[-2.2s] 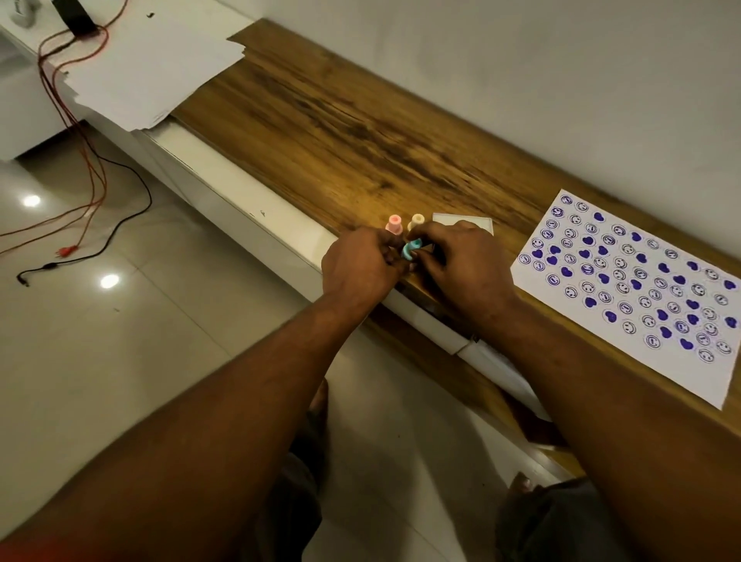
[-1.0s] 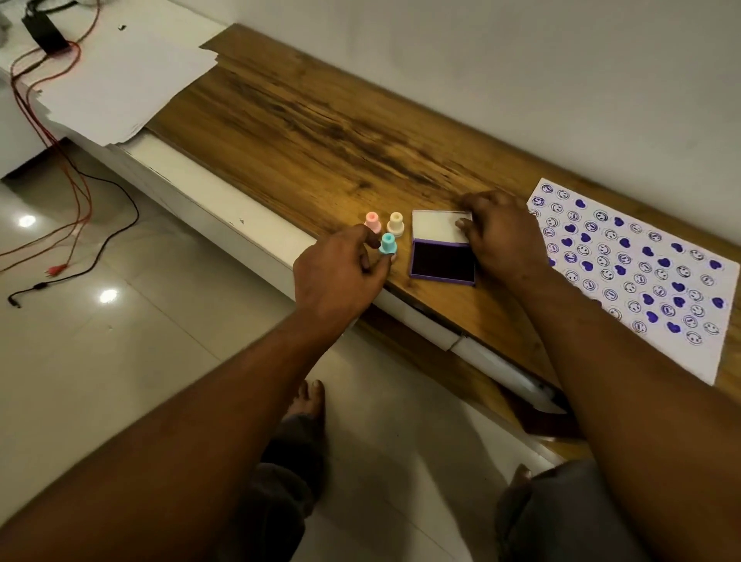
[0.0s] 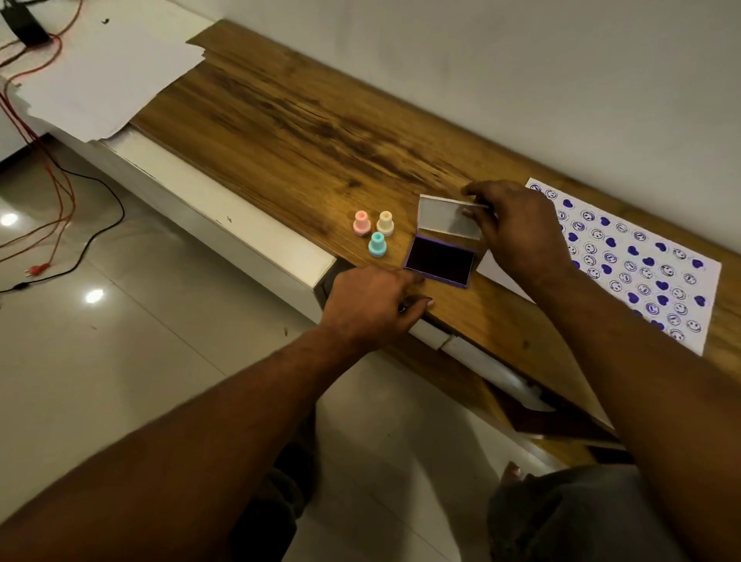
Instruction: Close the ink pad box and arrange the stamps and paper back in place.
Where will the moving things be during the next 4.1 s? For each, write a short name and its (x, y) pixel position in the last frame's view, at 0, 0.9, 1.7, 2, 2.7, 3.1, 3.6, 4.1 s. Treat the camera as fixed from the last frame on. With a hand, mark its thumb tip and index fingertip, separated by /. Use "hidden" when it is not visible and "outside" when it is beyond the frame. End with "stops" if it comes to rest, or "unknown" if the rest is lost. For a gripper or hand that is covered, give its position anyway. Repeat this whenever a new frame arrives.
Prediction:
white ink pad lid: (449, 217) (450, 253) (436, 251) (439, 251) (442, 251) (452, 259) (450, 260) (453, 253)
left hand: (432, 294)/(421, 270) (436, 285)/(424, 263) (433, 282)/(425, 266) (435, 280)/(427, 266) (431, 272)/(418, 263) (439, 273)/(410, 251) (434, 266)/(412, 249) (434, 268)/(413, 252)
right hand: (470, 206)/(465, 189) (447, 287)/(444, 257) (434, 279)/(428, 242) (435, 274)/(428, 241) (434, 272)/(437, 228) (447, 285)/(441, 244) (443, 285)/(439, 253) (447, 269)/(451, 234)

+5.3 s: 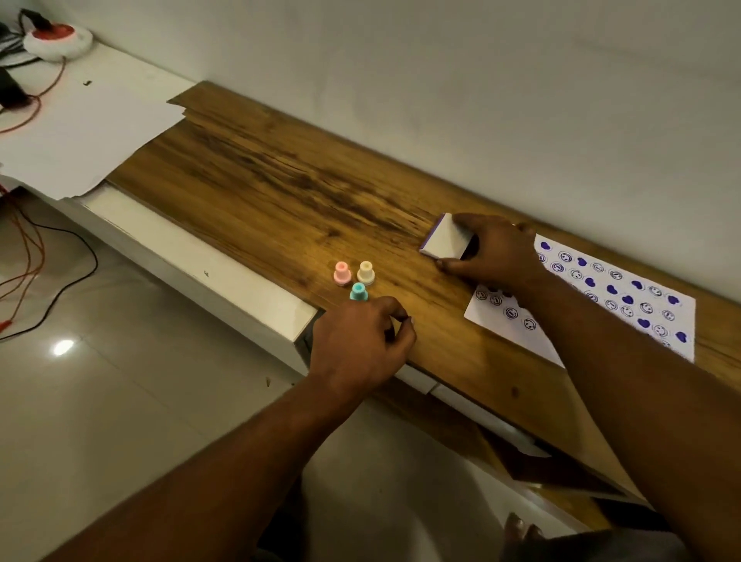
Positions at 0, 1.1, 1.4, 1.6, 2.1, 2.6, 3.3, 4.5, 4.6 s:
pink stamp: (342, 273) (342, 273) (342, 273) (342, 273) (342, 273) (342, 273) (361, 243) (425, 206) (425, 206)
cream stamp: (366, 272) (366, 271) (395, 221) (432, 197) stops
white ink pad lid: (447, 238) (466, 223) stops
purple ink pad: (445, 239) (460, 227) stops
left hand: (415, 313)/(404, 306) (349, 273)/(331, 258) (352, 280)/(337, 266) (353, 283)/(339, 268) (350, 284)/(338, 270) (347, 276)/(334, 265) (341, 270)/(336, 257) (353, 273)/(347, 261) (352, 275)/(347, 261)
right hand: (436, 261)/(454, 215) (367, 276)/(352, 253) (392, 222)/(396, 217) (437, 193)/(442, 200) (438, 191)/(446, 197) (424, 169)/(433, 153) (359, 248)/(359, 235) (370, 313)/(364, 285) (364, 314)/(359, 291)

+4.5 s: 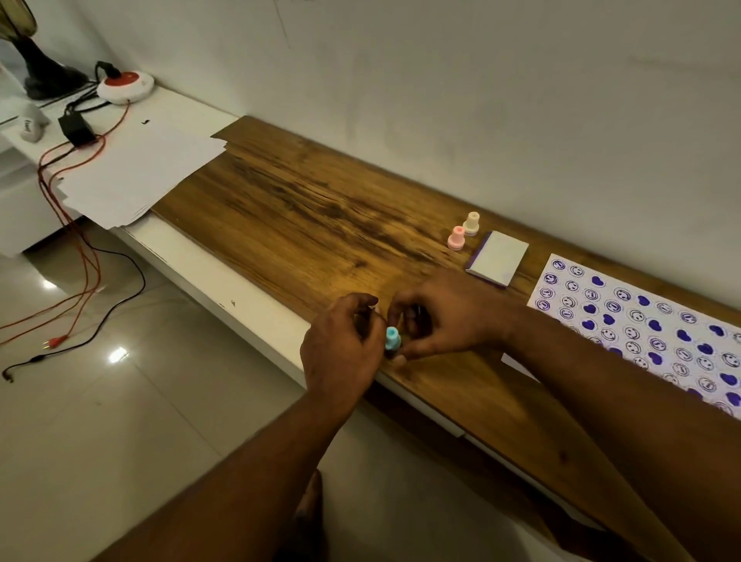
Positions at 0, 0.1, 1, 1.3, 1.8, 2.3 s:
blue stamp: (393, 338) (393, 340) (447, 249) (447, 256) stops
left hand: (378, 309)/(372, 295) (377, 310)/(372, 296) (378, 310)/(371, 296) (384, 315)/(378, 297) (545, 383)/(533, 337) (545, 385)/(527, 340)
right hand: (395, 354)/(390, 323) (388, 355)/(384, 329) (435, 252)/(454, 245) (451, 234)/(466, 240) (721, 445)/outside outside

